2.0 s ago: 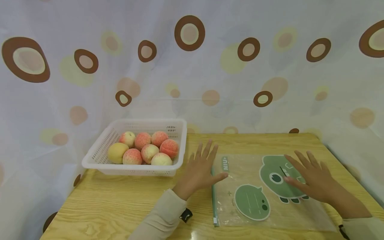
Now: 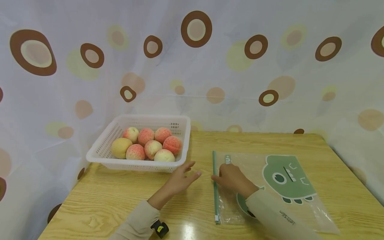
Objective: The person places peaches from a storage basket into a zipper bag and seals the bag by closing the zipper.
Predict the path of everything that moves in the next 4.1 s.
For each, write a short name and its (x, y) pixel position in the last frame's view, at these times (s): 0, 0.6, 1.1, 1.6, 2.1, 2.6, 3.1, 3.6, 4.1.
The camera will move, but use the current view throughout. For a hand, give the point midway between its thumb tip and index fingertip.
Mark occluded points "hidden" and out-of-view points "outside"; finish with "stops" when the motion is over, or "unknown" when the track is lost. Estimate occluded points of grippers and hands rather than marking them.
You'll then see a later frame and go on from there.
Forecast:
right hand: (220, 178) (221, 177) (226, 176) (225, 175) (224, 173) (224, 174) (224, 176) (232, 175) (250, 172)

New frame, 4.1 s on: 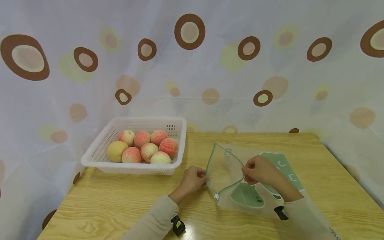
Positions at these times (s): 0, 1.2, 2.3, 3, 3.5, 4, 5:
left hand: (212, 174) (214, 172) (211, 175) (193, 158) (178, 139) (167, 142) (169, 159)
right hand: (245, 171) (234, 170) (228, 172) (229, 171) (229, 172) stops

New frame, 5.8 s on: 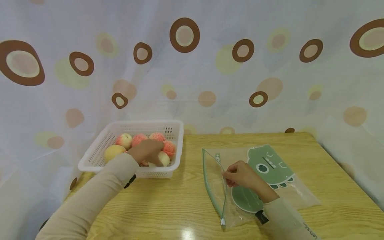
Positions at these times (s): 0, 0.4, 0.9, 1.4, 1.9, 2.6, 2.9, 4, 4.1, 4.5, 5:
pale cream peach with pink blush: (161, 159) (160, 148) (174, 145) (198, 167) (207, 178) (213, 182) (215, 181) (225, 185) stops
left hand: (167, 158) (169, 145) (181, 143) (203, 164) (212, 175) (218, 179) (220, 178) (224, 176) (223, 175) (218, 168) (194, 142)
right hand: (227, 175) (227, 175) (227, 172) (227, 172) (227, 171) (226, 169) (226, 167) (229, 162) stops

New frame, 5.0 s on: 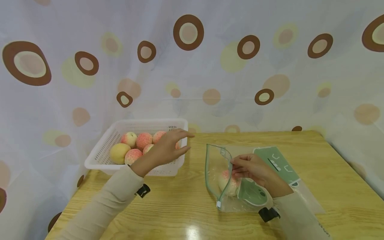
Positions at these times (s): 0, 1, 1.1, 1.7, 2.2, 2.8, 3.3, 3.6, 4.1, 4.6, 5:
red peach: (170, 149) (170, 149) (170, 149) (172, 148) (172, 149) (173, 142) (173, 136) (182, 142) (203, 157) (214, 163) (215, 162)
left hand: (198, 141) (180, 139) (180, 140) (182, 146) (180, 148) (180, 142) (180, 137) (188, 142) (209, 156) (218, 161) (219, 158)

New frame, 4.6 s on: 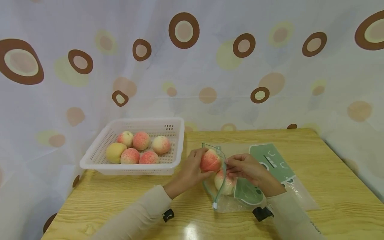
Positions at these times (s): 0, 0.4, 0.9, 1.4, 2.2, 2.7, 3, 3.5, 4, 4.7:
clear zipper bag with green dinosaur print: (257, 177) (258, 178) (259, 181) (259, 181) (259, 182) (259, 181) (262, 180) (270, 169) (279, 159) (253, 175)
pale cream peach with pink blush: (224, 183) (224, 183) (224, 183) (224, 183) (224, 183) (227, 181) (238, 178) (258, 186) hidden hidden
red peach: (211, 161) (212, 160) (214, 163) (214, 165) (214, 165) (219, 162) (232, 160) (258, 162) (277, 179) (298, 193)
left hand: (215, 159) (216, 156) (215, 159) (208, 165) (209, 170) (212, 164) (221, 155) (236, 147) (241, 150) (206, 167)
right hand: (228, 162) (228, 162) (228, 161) (227, 161) (228, 162) (232, 159) (245, 149) (277, 128) (292, 115) (228, 153)

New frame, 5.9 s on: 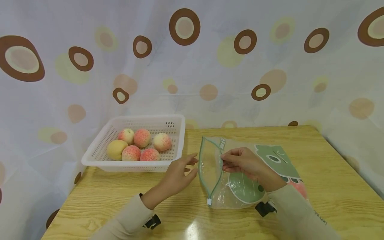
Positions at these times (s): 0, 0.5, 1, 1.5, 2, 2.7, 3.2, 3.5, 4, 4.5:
cream and pink speckled peach: (150, 156) (150, 156) (150, 156) (150, 156) (151, 156) (153, 150) (164, 135) (181, 151) (202, 169) (206, 176)
left hand: (202, 160) (189, 141) (166, 120) (163, 142) (163, 154) (164, 147) (173, 134) (189, 148) (208, 166) (213, 172)

